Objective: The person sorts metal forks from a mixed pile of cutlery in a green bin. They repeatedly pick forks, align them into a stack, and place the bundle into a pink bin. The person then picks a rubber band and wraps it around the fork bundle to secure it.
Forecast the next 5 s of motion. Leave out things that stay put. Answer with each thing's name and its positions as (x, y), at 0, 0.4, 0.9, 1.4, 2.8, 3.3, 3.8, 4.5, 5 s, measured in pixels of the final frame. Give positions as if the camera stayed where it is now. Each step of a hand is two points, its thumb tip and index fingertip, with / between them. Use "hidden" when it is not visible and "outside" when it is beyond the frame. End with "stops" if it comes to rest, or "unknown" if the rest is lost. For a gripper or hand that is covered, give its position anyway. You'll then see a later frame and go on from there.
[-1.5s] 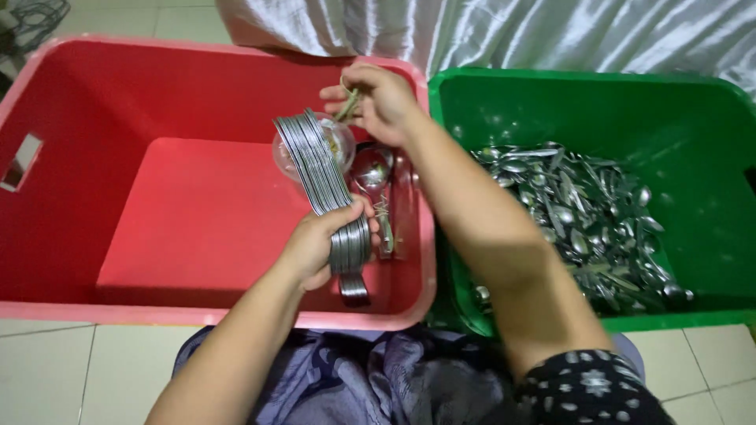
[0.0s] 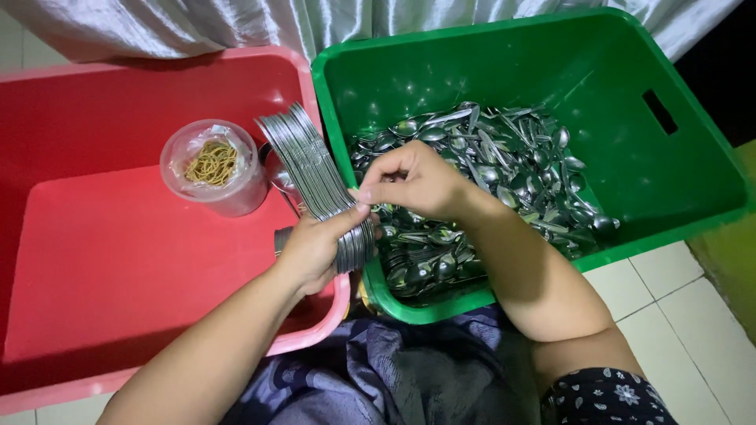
stack of metal forks: (324, 189) (322, 187) (379, 234) (300, 181) (434, 257) (424, 283) (406, 288) (359, 232) (355, 250)
yellow-green rubber band: (365, 196) (388, 130) (385, 191) (419, 125) (401, 222) (391, 249) (396, 273) (396, 201) (371, 235)
left hand: (367, 208)/(365, 199) (368, 209)/(368, 201) (395, 281)/(401, 277) (285, 149)/(325, 172) (411, 313)/(403, 312) (404, 323)/(402, 322) (387, 327)/(381, 341) (365, 236)/(365, 276) (353, 289)/(344, 307)
right hand: (361, 198)/(364, 206) (397, 147)/(378, 88) (380, 195)/(378, 179) (485, 158)/(537, 33) (343, 127)/(337, 124) (337, 227)/(317, 217) (373, 246)/(360, 258) (470, 149)/(401, 173) (507, 182)/(395, 200)

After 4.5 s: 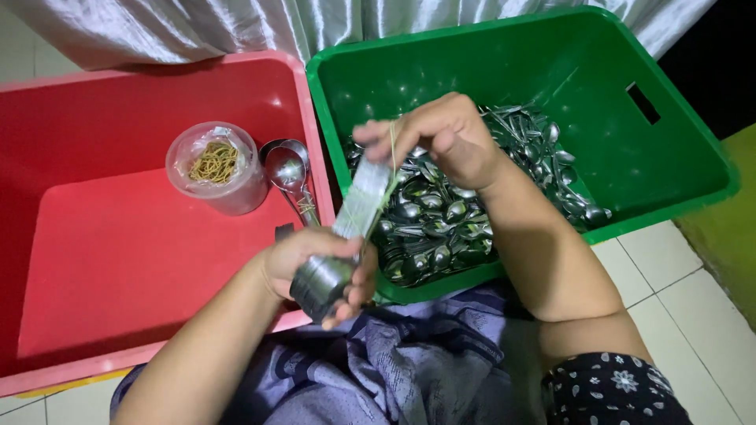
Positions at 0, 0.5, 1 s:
stack of metal forks: (351, 228) (346, 246) (296, 232)
yellow-green rubber band: (385, 195) (363, 231) (310, 217)
left hand: (357, 232)/(357, 272) (345, 285)/(337, 303) (280, 260)/(297, 263)
right hand: (456, 141)/(391, 168) (492, 172)/(384, 194) (310, 147)/(294, 163)

